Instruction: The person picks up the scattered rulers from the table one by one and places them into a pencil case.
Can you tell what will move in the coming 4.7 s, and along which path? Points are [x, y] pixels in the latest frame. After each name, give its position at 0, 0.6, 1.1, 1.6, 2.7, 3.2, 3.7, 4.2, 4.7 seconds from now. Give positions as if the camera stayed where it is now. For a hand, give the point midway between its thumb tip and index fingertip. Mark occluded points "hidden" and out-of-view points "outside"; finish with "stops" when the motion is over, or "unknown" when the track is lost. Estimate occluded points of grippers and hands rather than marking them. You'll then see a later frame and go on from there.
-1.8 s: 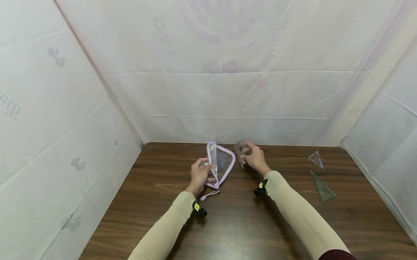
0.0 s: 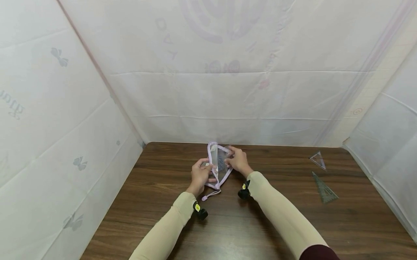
right hand: [221, 154] [218, 156] [216, 157] [215, 158] [218, 155] [220, 154] [225, 153] [232, 152] [244, 151]

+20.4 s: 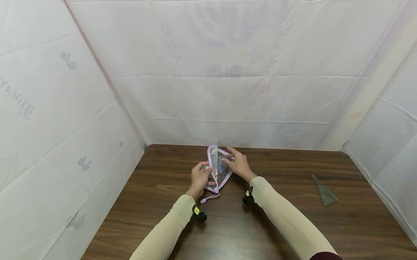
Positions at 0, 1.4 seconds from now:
right hand: [220, 153] [240, 158]

